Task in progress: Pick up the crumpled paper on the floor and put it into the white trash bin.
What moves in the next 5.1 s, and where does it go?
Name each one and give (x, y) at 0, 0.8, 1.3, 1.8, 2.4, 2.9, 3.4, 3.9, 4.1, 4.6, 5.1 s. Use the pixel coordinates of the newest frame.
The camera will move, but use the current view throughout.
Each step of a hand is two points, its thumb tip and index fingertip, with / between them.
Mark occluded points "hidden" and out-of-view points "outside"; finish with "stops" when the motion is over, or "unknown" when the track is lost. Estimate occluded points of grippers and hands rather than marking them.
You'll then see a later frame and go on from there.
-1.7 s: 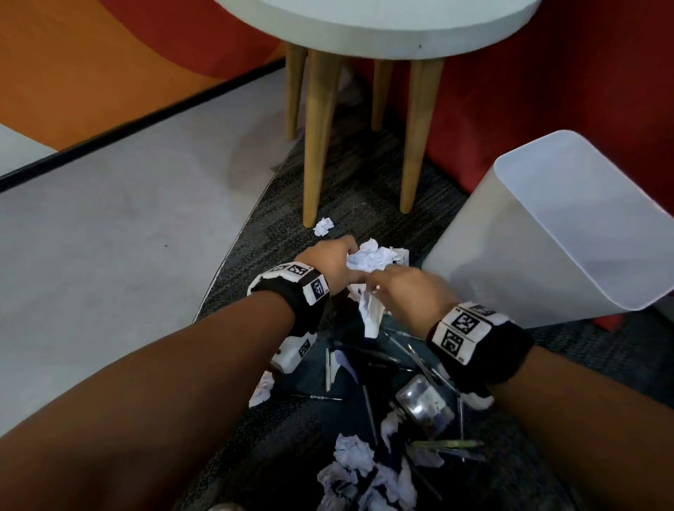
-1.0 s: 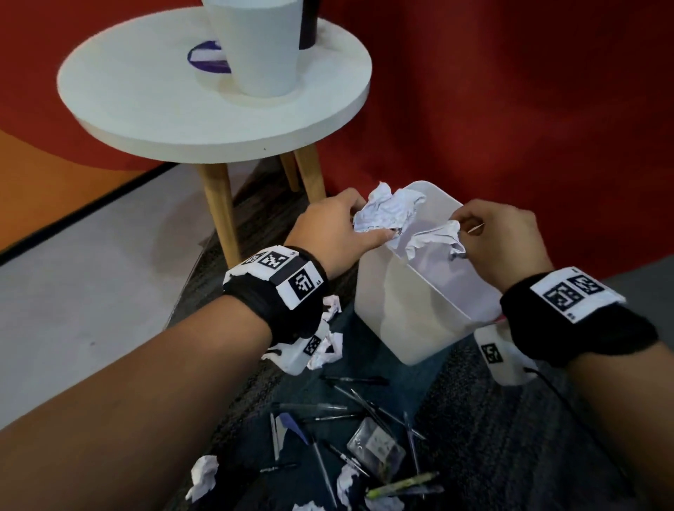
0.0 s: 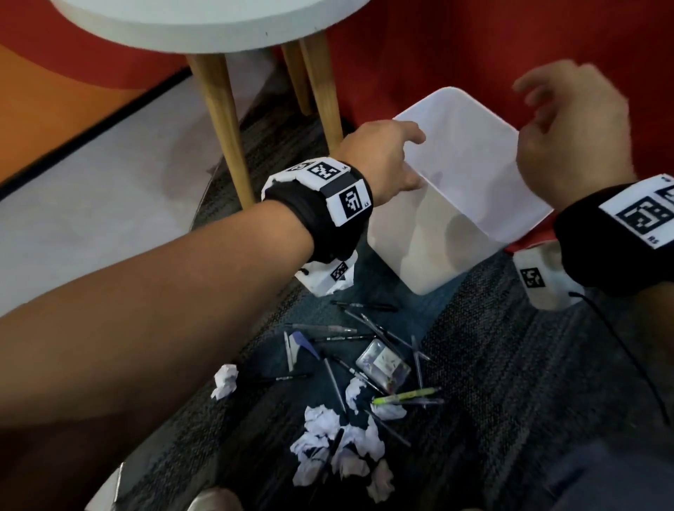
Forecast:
crumpled white paper: (321, 421) (321, 421) (324, 426) (343, 313) (436, 118) (463, 131) hidden hidden hidden hidden hidden
crumpled white paper: (354, 392) hidden hidden (341, 281) (504, 143) hidden hidden hidden hidden hidden hidden
crumpled white paper: hidden (199, 362) (199, 362) (199, 362) (199, 362) (199, 362) (199, 362) (199, 362) (199, 362) (199, 362) (214, 341)
crumpled white paper: (224, 381) (224, 381) (224, 381) (224, 381) (224, 381) (224, 381) (224, 381) (224, 381) (224, 381) (224, 381) (230, 356)
left hand: (425, 178)/(423, 142) (327, 392)/(324, 390) (321, 432)/(319, 413) (344, 310)/(340, 292) (428, 128)/(430, 103) (464, 134)/(462, 102) (431, 147)/(427, 144) (315, 197)/(318, 191) (258, 277)/(268, 273) (211, 373)/(212, 347) (214, 346)/(224, 332)
right hand: (543, 128)/(517, 91) (345, 396)/(331, 391) (347, 387)/(346, 382) (344, 288)/(333, 277) (498, 151)/(488, 135) (492, 175)/(482, 161) (480, 134)/(465, 118) (330, 200)/(319, 197) (269, 316)/(258, 317) (228, 400)/(211, 404) (246, 368)/(235, 361)

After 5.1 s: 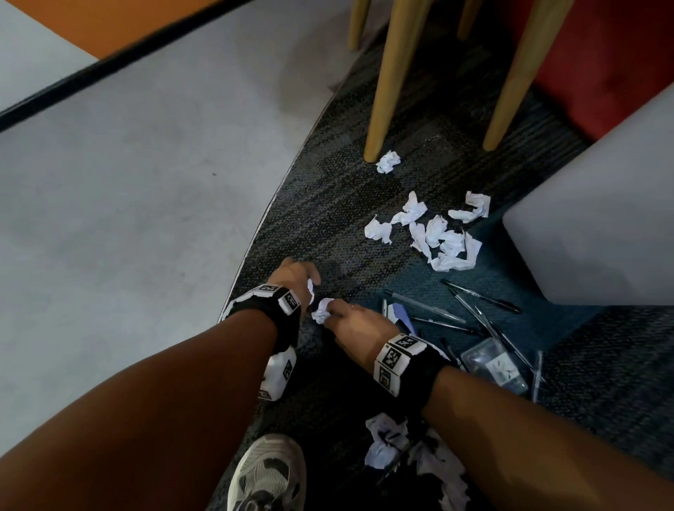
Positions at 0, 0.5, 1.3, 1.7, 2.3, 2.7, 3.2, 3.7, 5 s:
crumpled white paper: (310, 290) (442, 194) outside outside hidden hidden hidden hidden hidden
crumpled white paper: (322, 311) (439, 280) outside hidden hidden hidden hidden hidden hidden
crumpled white paper: (444, 437) (444, 437) (444, 437) (444, 437) (444, 437) (444, 437) (458, 457) hidden outside
crumpled white paper: (484, 422) (484, 422) (484, 422) (484, 422) (484, 422) hidden hidden hidden outside
left hand: (305, 295)/(319, 283) (447, 205)/(447, 190) outside outside (623, 224)/(628, 217) (485, 367)/(482, 371) (456, 466)/(457, 431) (469, 427)/(455, 419) outside
right hand: (341, 330)/(327, 318) (458, 249)/(456, 239) outside outside (656, 361)/(626, 370) (497, 423)/(481, 414) (485, 425)/(480, 411) (467, 401)/(473, 382) outside

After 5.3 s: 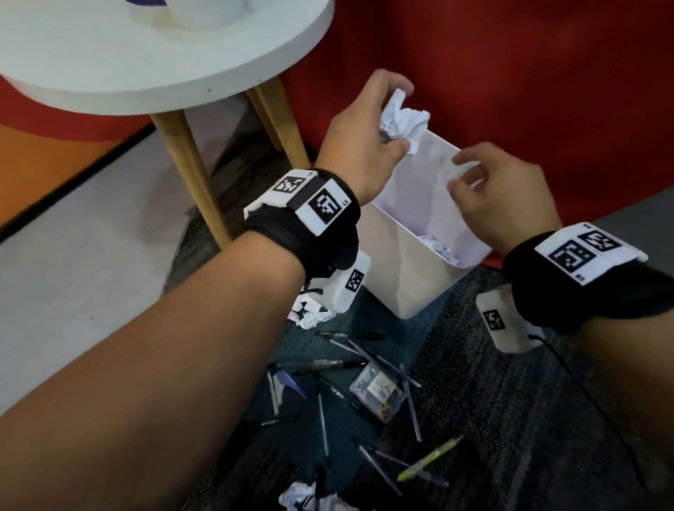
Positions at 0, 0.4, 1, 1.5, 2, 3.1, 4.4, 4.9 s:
crumpled white paper: (312, 303) (312, 303) (312, 303) (312, 303) (319, 299) (377, 154) hidden hidden
left hand: (404, 144)/(405, 95) (390, 158)/(392, 121) (308, 291)/(319, 278) (307, 302)/(322, 285) (314, 297)/(319, 290) (372, 155)/(382, 132) (252, 302)/(255, 287) (251, 335)/(263, 327)
right hand: (452, 180)/(454, 159) (439, 154)/(437, 135) (316, 321)/(308, 310) (332, 342)/(325, 328) (330, 309)/(313, 303) (435, 197)/(448, 167) (299, 315)/(296, 305) (304, 314)/(297, 292)

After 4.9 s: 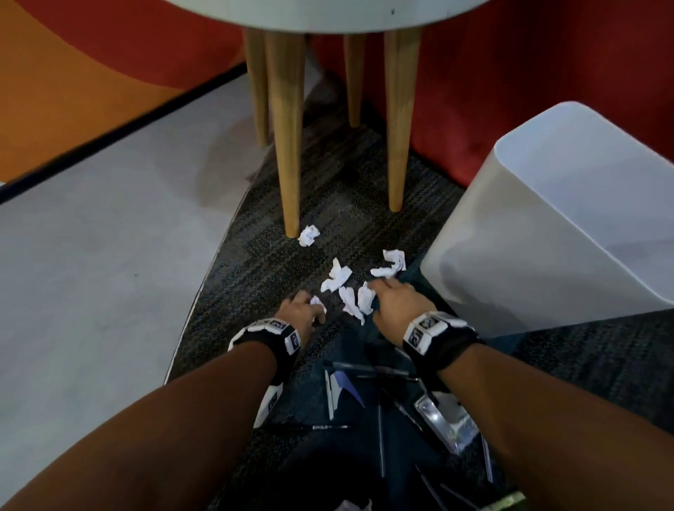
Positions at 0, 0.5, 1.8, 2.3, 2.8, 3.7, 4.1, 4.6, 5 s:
crumpled white paper: (365, 298) (374, 321) hidden hidden hidden hidden hidden hidden hidden
crumpled white paper: outside outside outside outside outside (388, 403) (477, 244) (606, 145) hidden
crumpled white paper: hidden outside outside outside (404, 496) (437, 393) (608, 213) hidden hidden
left hand: (308, 324)/(321, 317) (339, 303)/(342, 302) (577, 206)/(571, 192) (428, 409)/(420, 415) outside/(360, 499) (395, 399)/(383, 387) (487, 242)/(481, 240) (613, 133)/(621, 120) (617, 245)/(643, 224)
right hand: (379, 312)/(371, 285) (383, 325)/(378, 311) (602, 238)/(621, 201) (433, 478)/(435, 474) outside (443, 405)/(444, 383) (650, 203)/(640, 222) (625, 223)/(637, 194) (618, 274)/(606, 290)

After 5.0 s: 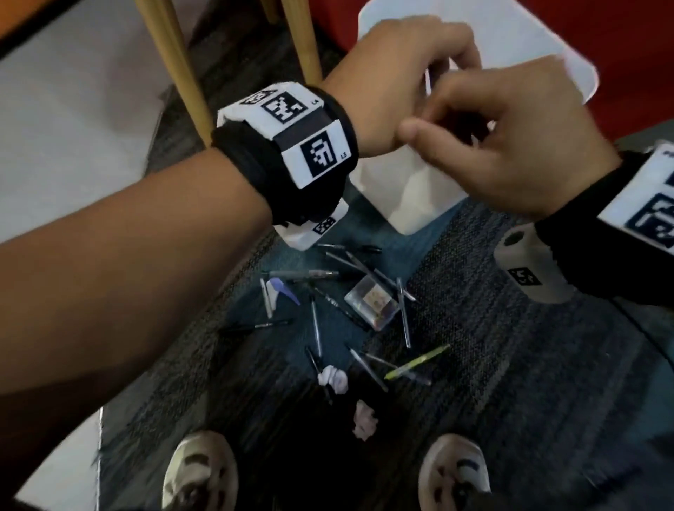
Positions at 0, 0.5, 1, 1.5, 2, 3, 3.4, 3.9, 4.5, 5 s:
crumpled white paper: (333, 379) (333, 379) (336, 369) (339, 361) (327, 184) hidden hidden hidden hidden hidden
crumpled white paper: (364, 420) (364, 420) (363, 429) (360, 346) (355, 222) hidden hidden hidden hidden hidden
narrow crumpled white paper: (281, 216) (281, 216) (281, 216) (281, 216) (281, 216) (281, 216) (281, 216) (266, 217) (262, 222) (272, 32)
curved crumpled white paper: (318, 172) (318, 172) (318, 172) (318, 172) (318, 172) (318, 172) (318, 172) (318, 172) (314, 169) (324, 90)
left hand: (441, 101)/(469, 78) (362, 316)/(363, 320) (336, 382)/(349, 368) (343, 360)/(346, 347) (330, 197)/(335, 179) outside (284, 158)/(299, 154) (264, 242)/(280, 237) (259, 229)/(271, 222) (286, 36)/(289, 23)
right hand: (405, 117)/(417, 142) (370, 409)/(377, 394) (367, 418)/(354, 411) (363, 376)/(349, 366) (359, 236)/(332, 204) outside (315, 170)/(305, 172) (311, 223)/(305, 208) (321, 192)/(313, 183) (321, 115)/(311, 77)

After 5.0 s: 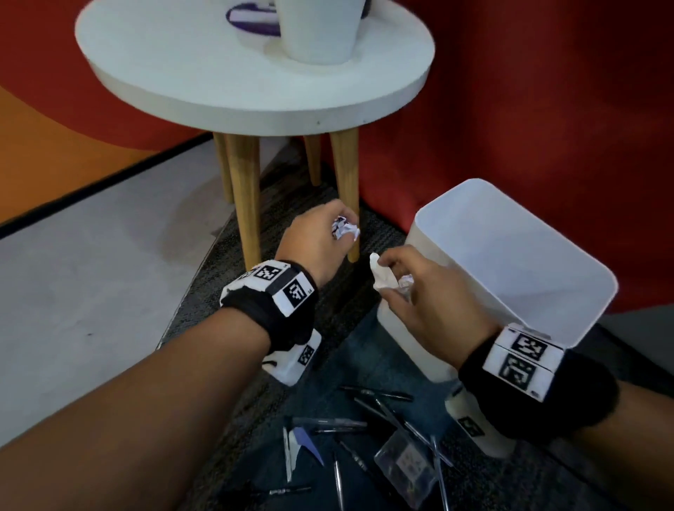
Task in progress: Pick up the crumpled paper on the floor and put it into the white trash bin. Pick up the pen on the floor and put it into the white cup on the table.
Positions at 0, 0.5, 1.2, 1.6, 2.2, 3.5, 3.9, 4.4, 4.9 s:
narrow crumpled white paper: (344, 228) (473, 231) hidden hidden hidden hidden hidden hidden hidden
curved crumpled white paper: (388, 276) (525, 252) hidden hidden hidden hidden hidden hidden hidden
small crumpled white paper ball: (271, 288) (271, 288) hidden hidden (273, 288) (355, 186) (436, 204) hidden hidden
crumpled white paper: (297, 330) (297, 330) (297, 330) (297, 330) (291, 335) (534, 230) hidden hidden hidden
left hand: (354, 231)/(358, 223) (480, 237)/(485, 223) (407, 222)/(421, 221) (303, 267)/(315, 268) (258, 294)/(269, 292) (375, 184)/(374, 167) (478, 209)/(468, 194) (476, 228)/(451, 235) (381, 363)/(371, 362)
right hand: (382, 294)/(378, 266) (515, 267)/(534, 240) (505, 273)/(500, 263) (377, 295)/(369, 291) (305, 345)/(291, 321) (502, 242)/(496, 229) (509, 287)/(516, 241) (491, 379)/(477, 393) (430, 413)/(430, 416)

